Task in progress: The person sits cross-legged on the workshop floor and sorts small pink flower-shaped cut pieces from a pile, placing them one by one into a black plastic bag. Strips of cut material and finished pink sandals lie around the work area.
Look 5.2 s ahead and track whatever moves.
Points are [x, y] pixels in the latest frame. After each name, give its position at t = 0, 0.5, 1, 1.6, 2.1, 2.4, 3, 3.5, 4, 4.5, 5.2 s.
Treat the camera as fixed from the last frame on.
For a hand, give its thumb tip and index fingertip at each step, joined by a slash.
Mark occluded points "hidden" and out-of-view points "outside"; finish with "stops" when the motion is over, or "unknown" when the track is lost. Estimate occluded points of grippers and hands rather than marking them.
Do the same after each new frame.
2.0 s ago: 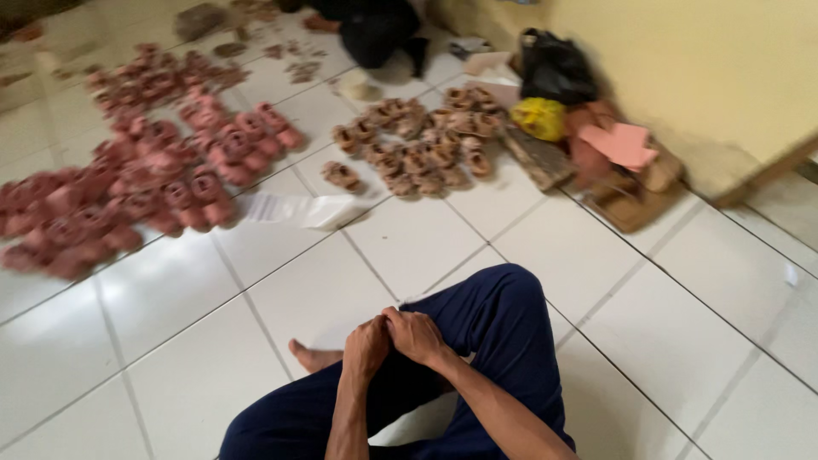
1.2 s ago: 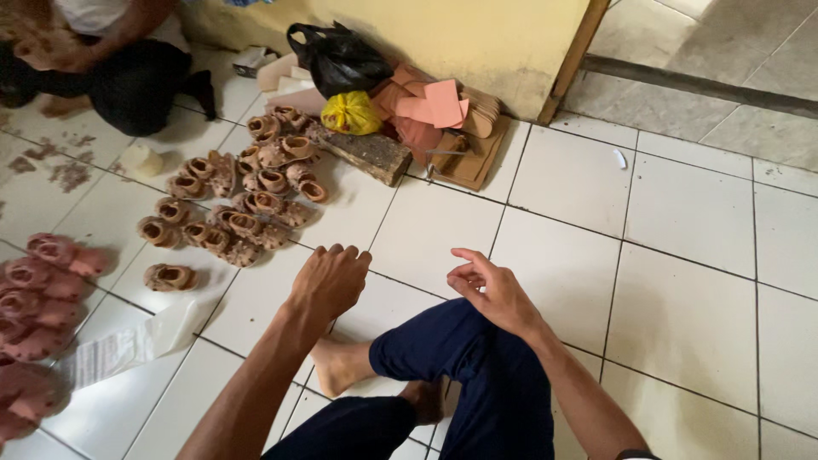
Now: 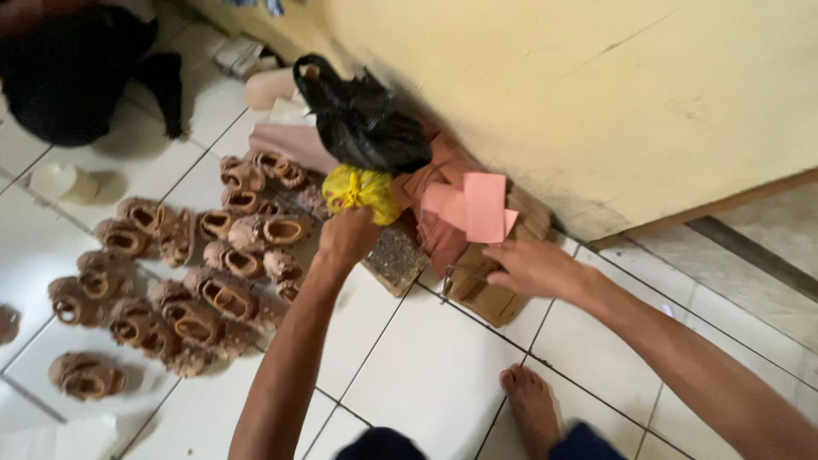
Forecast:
black plastic bag: [364, 124] [368, 124] [407, 240] [257, 442] outside outside outside outside outside outside outside
left hand: [364, 222]/[364, 229] [371, 146]/[356, 118] [467, 335]/[458, 304] outside outside outside outside outside outside outside outside
right hand: [492, 281]/[488, 251] [427, 272]/[424, 258] [452, 236]/[428, 216] [323, 388]/[264, 375] outside outside outside outside outside outside outside

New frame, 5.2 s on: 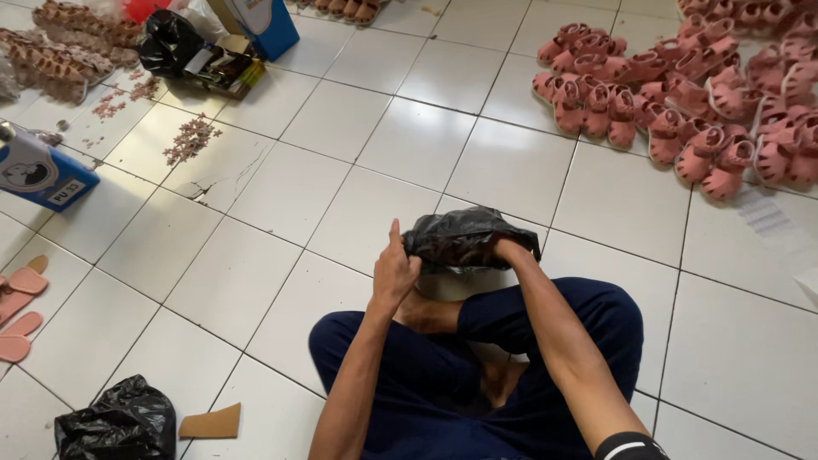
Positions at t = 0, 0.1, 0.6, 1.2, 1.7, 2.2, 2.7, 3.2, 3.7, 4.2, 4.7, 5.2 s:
black plastic bag: [463, 239] [469, 243] [484, 260] [430, 254] [421, 247] [406, 237] stops
left hand: [413, 257]/[391, 216] [417, 246]/[400, 208] [480, 246]/[481, 244] [480, 265]/[482, 233] [415, 232]/[412, 220] [483, 263]/[500, 240] [477, 262]/[469, 260] [481, 259]/[483, 270] [470, 256]/[467, 269] [494, 263]/[497, 265] [484, 256]/[494, 263] [484, 262]/[490, 263]
right hand: [482, 252]/[486, 254] [480, 266]/[484, 268] [498, 257]/[494, 256] [487, 270]/[484, 265] [518, 277]/[524, 260] [516, 256]/[518, 260] [526, 257]/[523, 260] [503, 270]/[504, 266] [506, 264]/[505, 255] [496, 276]/[494, 259] [488, 285]/[478, 276] [508, 269]/[507, 263]

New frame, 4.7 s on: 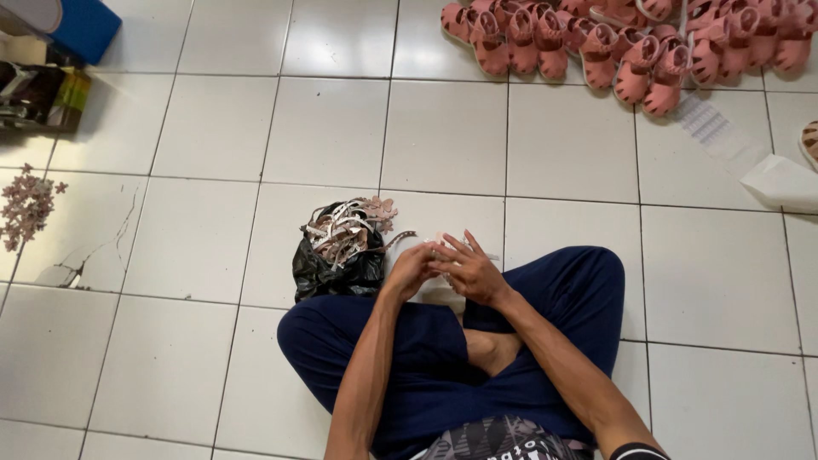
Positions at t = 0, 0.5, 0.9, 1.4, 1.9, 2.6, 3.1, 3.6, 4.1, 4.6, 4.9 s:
black plastic bag: [339, 256] [339, 256] [339, 256] [339, 256] [339, 256] [342, 256] [326, 256] [272, 262] stops
small bunch of cut strips: [438, 256] [445, 256] [446, 261] [455, 252] [494, 207] [502, 201] stops
bunch of pink and white strips: [343, 230] [343, 230] [343, 230] [343, 230] [343, 230] [336, 228] [352, 232] [409, 272] [433, 253] [445, 236] [461, 230]
left hand: [431, 240]/[443, 244] [433, 245]/[439, 243] [439, 249]/[447, 246] [383, 239]/[382, 234] [413, 236]/[413, 232] [336, 253]/[289, 234] [322, 249]/[291, 227] [326, 248]/[314, 232] [394, 243]/[381, 232] [402, 254]/[408, 248] [395, 245]/[406, 244]
right hand: [444, 274]/[430, 268] [460, 247]/[457, 239] [445, 267]/[443, 251] [454, 275]/[474, 258] [485, 227]/[497, 226] [382, 220]/[393, 173] [379, 230]/[366, 216] [437, 247]/[445, 235] [440, 241]/[432, 250] [463, 222]/[442, 226] [461, 217]/[441, 224]

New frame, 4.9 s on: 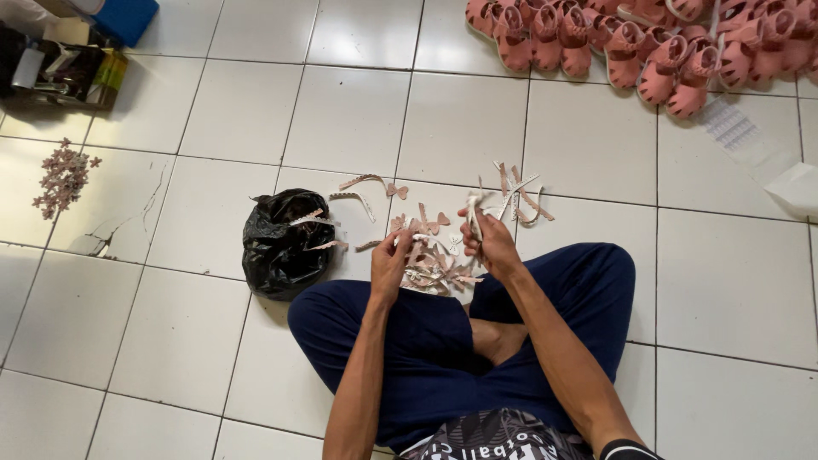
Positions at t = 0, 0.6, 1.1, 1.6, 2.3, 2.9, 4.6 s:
bunch of pink and white strips: [474, 222] [528, 189] [548, 190] stops
left hand: [408, 233]/[419, 233] [475, 205]/[469, 188] [418, 249]/[411, 248] [416, 247]/[414, 245] [448, 243]/[436, 223] [356, 184]/[356, 151] [429, 260]/[419, 245]
right hand: [475, 210]/[455, 215] [522, 197]/[522, 197] [443, 279]/[449, 258] [465, 234]/[461, 239] [450, 231]/[449, 234] [546, 211]/[569, 197] [531, 186]/[538, 187]

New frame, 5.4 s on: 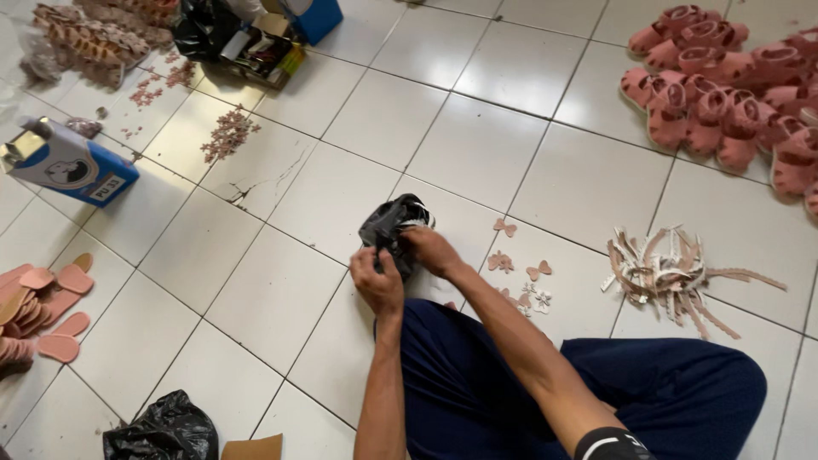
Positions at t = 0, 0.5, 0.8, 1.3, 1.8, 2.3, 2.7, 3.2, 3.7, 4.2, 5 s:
black plastic bag: [392, 233] [457, 269] [457, 272] [482, 274] [431, 262] [396, 256] stops
tangle of strips and flower cutouts: hidden hidden hidden [488, 256] [534, 280] [542, 292] [549, 300] [528, 291] [528, 292] [539, 293] [557, 294]
left hand: [384, 250]/[376, 248] [424, 264]/[426, 263] [423, 271]/[417, 258] [467, 271]/[455, 242] [374, 240]/[353, 215] [505, 271]/[503, 248] [516, 273]/[513, 261] [495, 275]/[496, 268] [490, 271]/[505, 267] [525, 293]/[526, 276] [524, 288]/[523, 294]
right hand: [410, 243]/[403, 231] [465, 267]/[461, 257] [447, 275]/[449, 265] [506, 265]/[497, 249] [547, 273]/[552, 273] [591, 265]/[572, 272] [592, 279]/[577, 289] [566, 272]/[536, 270] [567, 271]/[542, 262] [554, 271]/[542, 270] [614, 266]/[595, 265]

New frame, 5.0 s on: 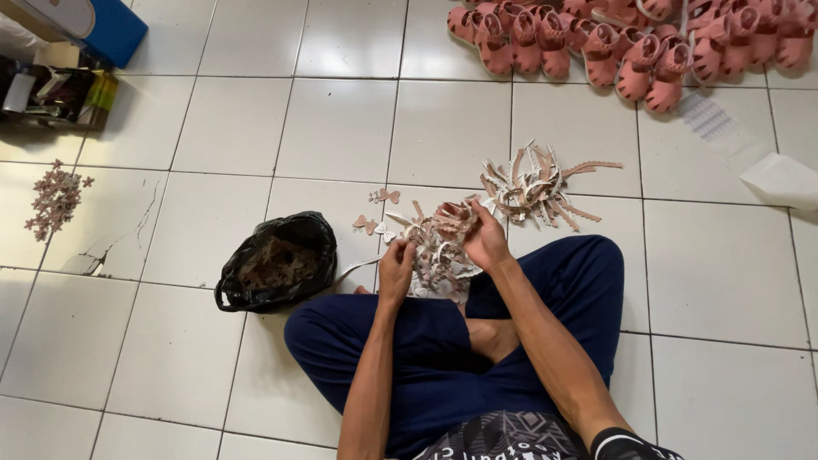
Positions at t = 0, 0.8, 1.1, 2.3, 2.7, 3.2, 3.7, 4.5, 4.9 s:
tangle of strips and flower cutouts: [442, 240] [425, 243] [424, 241] [426, 246] [427, 247] [423, 246] [428, 251] stops
left hand: [414, 245]/[416, 251] [428, 254]/[421, 245] [423, 249]/[415, 243] [409, 244]/[410, 242] [412, 246]/[417, 243] [403, 245]/[399, 234] [380, 243]/[375, 234] [361, 256]/[342, 231] [370, 242]/[368, 250]
right hand: [477, 198]/[462, 203] [453, 211]/[411, 221] [443, 217]/[410, 230] [430, 233]/[429, 251] [434, 228]/[427, 247] [423, 238]/[413, 245] [432, 253]/[430, 268] [435, 215]/[472, 197] [419, 208]/[428, 205]

